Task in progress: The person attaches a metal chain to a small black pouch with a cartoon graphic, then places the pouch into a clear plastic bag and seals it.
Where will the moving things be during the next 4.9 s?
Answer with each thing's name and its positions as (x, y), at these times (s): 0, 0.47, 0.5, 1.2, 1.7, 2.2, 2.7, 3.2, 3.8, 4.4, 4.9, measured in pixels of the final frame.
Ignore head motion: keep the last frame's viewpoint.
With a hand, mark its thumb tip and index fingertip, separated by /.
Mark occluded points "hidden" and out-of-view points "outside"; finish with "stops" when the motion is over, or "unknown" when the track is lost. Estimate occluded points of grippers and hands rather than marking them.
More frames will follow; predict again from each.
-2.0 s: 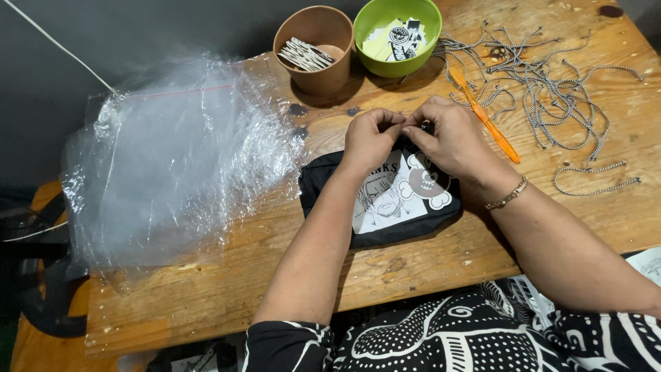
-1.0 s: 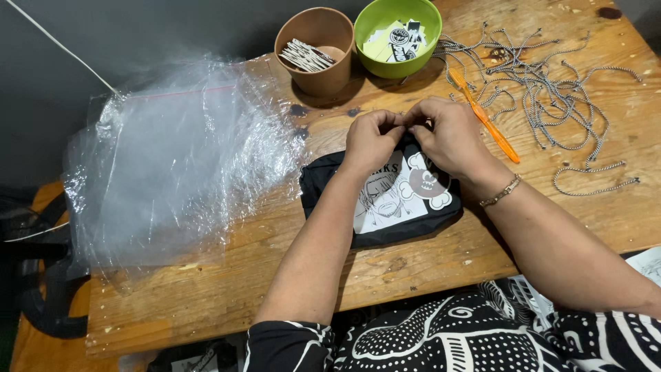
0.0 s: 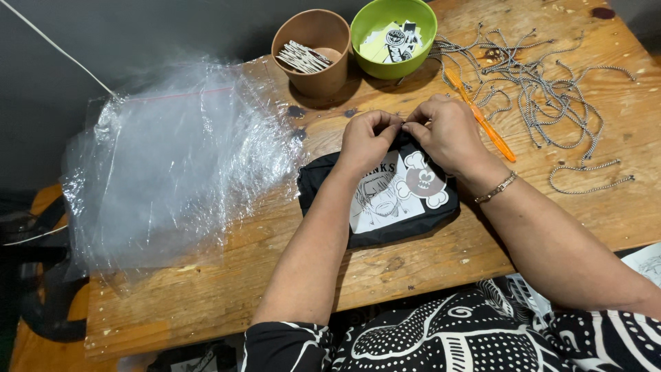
skull and crossbones tag: (421, 181) (422, 181) (422, 181) (421, 182) (420, 177) (418, 170) (418, 167) (420, 162) (416, 157) (412, 155) (411, 155)
metal ball chain: (403, 125) (402, 126) (402, 126) (404, 125) (401, 118) (407, 127) (419, 123) (430, 117) (405, 118) (409, 120) (413, 116)
left hand: (396, 127)/(403, 120) (397, 129)/(403, 122) (397, 129)/(403, 122) (398, 129)/(400, 127) (393, 121)/(398, 125) (391, 111)/(396, 115) (415, 126)/(416, 116) (427, 138)/(429, 139) (418, 138)/(422, 137) (409, 116)/(409, 107) (411, 110)/(413, 101)
right hand: (411, 125)/(411, 121) (410, 129)/(410, 126) (410, 130)/(409, 127) (410, 128)/(410, 126) (411, 118)/(413, 116) (417, 120)/(406, 120) (422, 118)/(420, 105) (432, 95)/(435, 90) (411, 120)/(410, 116) (415, 114)/(411, 112) (409, 124)/(401, 121)

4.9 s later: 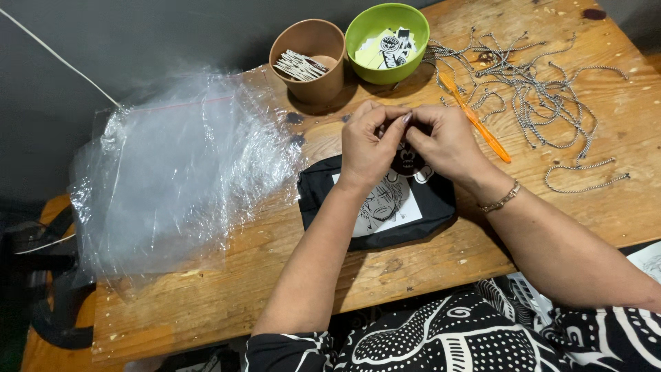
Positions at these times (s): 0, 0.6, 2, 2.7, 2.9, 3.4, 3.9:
metal ball chain: (408, 120) (402, 120) (401, 123) (386, 140) (392, 138) (403, 125) (409, 124)
left hand: (405, 114)/(407, 105) (400, 113)/(399, 116) (398, 117)/(400, 104) (373, 121)/(375, 112) (379, 121)/(381, 112) (396, 120)/(400, 111) (405, 120)/(409, 115)
right hand: (405, 128)/(396, 125) (407, 118)/(404, 122) (412, 125)/(405, 125) (405, 163)/(400, 163) (403, 149)/(395, 146) (404, 130)/(405, 115) (407, 132)/(403, 120)

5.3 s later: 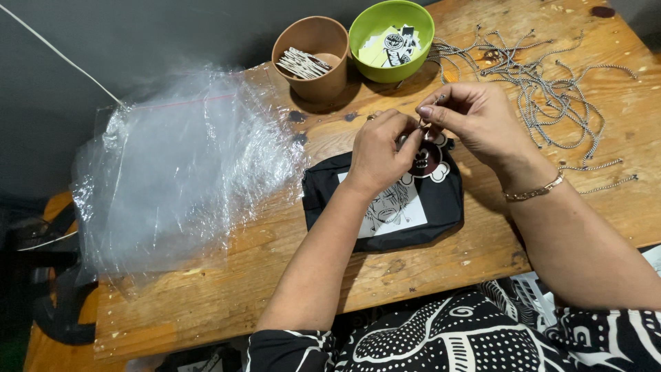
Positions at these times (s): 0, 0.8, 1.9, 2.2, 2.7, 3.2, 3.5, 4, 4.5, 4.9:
metal ball chain: (423, 122) (421, 121) (417, 124) (411, 127) (409, 125) (422, 145) (417, 143) (414, 145) (419, 144) (407, 148)
left hand: (420, 131)/(419, 129) (421, 127)/(425, 115) (418, 137)/(418, 116) (408, 122)/(414, 111) (404, 116)/(410, 119) (399, 114)/(404, 122) (412, 136)/(416, 138) (414, 152)/(397, 137) (418, 167)/(397, 144) (422, 208)/(390, 148)
right hand: (422, 111)/(422, 107) (423, 122)/(422, 109) (421, 132)/(425, 118) (417, 126)/(409, 121) (412, 118)/(418, 118) (438, 171)/(447, 168) (438, 108)/(462, 128) (428, 146)/(436, 129) (435, 146)/(442, 140) (425, 149)/(429, 156)

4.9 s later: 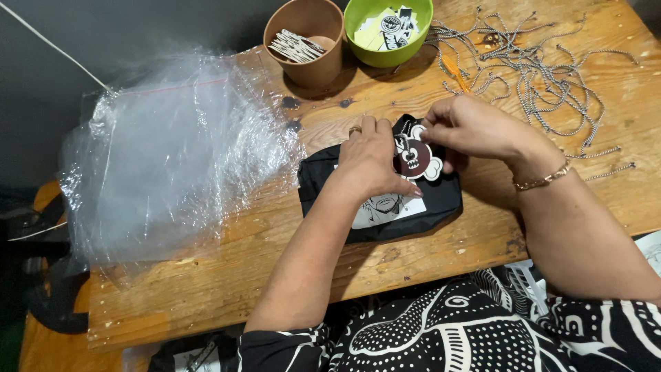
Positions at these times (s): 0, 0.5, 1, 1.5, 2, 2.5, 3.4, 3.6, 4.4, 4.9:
black pouch with cartoon graphic: (382, 188) (399, 164) (397, 158) (396, 161) (401, 158) (402, 156) (403, 156) (403, 156) (410, 166) (418, 173)
skull and crossbones tag: (413, 156) (423, 145) (420, 142) (421, 143) (428, 142) (431, 143) (435, 142) (434, 143) (444, 153) (453, 158)
metal ball chain: (403, 135) (425, 114) (421, 112) (428, 109) (439, 106) (433, 120) (435, 113) (435, 113) (449, 122) hidden
left hand: (417, 197)/(386, 135) (410, 183)/(395, 132) (427, 185)/(386, 140) (429, 186)/(382, 130) (429, 191)/(391, 132) (431, 194)/(412, 166) (446, 207)/(424, 141) (447, 208)/(419, 153) (452, 214)/(414, 146) (460, 216)/(428, 152)
right hand: (422, 136)/(426, 143) (444, 140)/(438, 118) (468, 105)/(452, 99) (418, 175)/(428, 134) (441, 133)/(448, 123) (446, 119)/(437, 114) (442, 122)/(457, 102) (450, 125)/(455, 102) (466, 119)/(454, 107) (450, 114)/(450, 122)

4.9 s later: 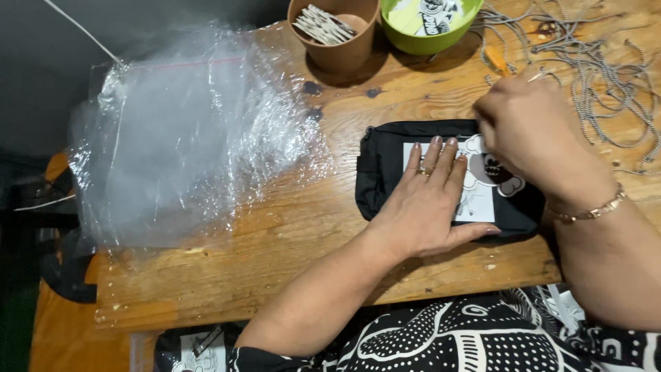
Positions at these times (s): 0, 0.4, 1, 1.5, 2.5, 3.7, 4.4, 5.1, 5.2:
skull and crossbones tag: (492, 165) (486, 162) (488, 164) (486, 159) (492, 150) stops
black and white lettered sticker: hidden hidden hidden hidden hidden hidden (445, 11) (432, 163) (434, 155)
left hand: (495, 232)/(463, 157) (484, 214)/(456, 152) (469, 185)/(432, 132) (471, 189)/(428, 136) (468, 193)/(426, 136) (468, 193)/(426, 137) (466, 192)/(426, 137) (431, 156)/(431, 144) (423, 155)/(420, 139)
right hand: (493, 115)/(491, 124) (485, 106)/(468, 98) (484, 131)/(491, 111) (471, 125)/(481, 109) (409, 71)/(436, 58) (402, 30)/(419, 23) outside/(441, 3) (461, 170)/(433, 152) (470, 154)/(455, 139)

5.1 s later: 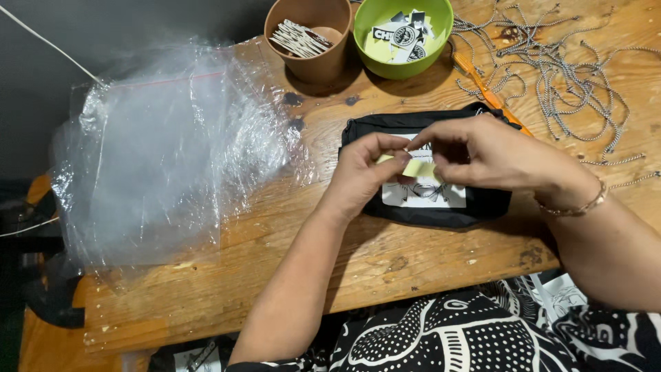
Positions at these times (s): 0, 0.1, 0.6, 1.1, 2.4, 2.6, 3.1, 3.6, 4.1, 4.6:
black and white lettered sticker: (409, 165) (411, 158) (412, 180) (408, 177) (430, 183) (427, 191) (418, 193) (407, 197) (405, 201) (420, 204)
left hand: (408, 159)/(408, 147) (400, 158)/(397, 143) (392, 186)/(405, 177) (386, 180)/(390, 162) (403, 186)/(410, 184) (400, 191)/(410, 187) (397, 181)/(398, 168) (390, 198)/(387, 190) (390, 196)/(388, 187) (393, 193)/(393, 190)
right hand: (436, 171)/(409, 155) (444, 155)/(430, 141) (441, 152)/(439, 147) (430, 180)/(428, 167) (450, 169)/(439, 151) (446, 190)/(450, 187) (437, 192)/(448, 182) (421, 201)/(416, 194) (430, 209)/(414, 208) (439, 195)/(441, 179)

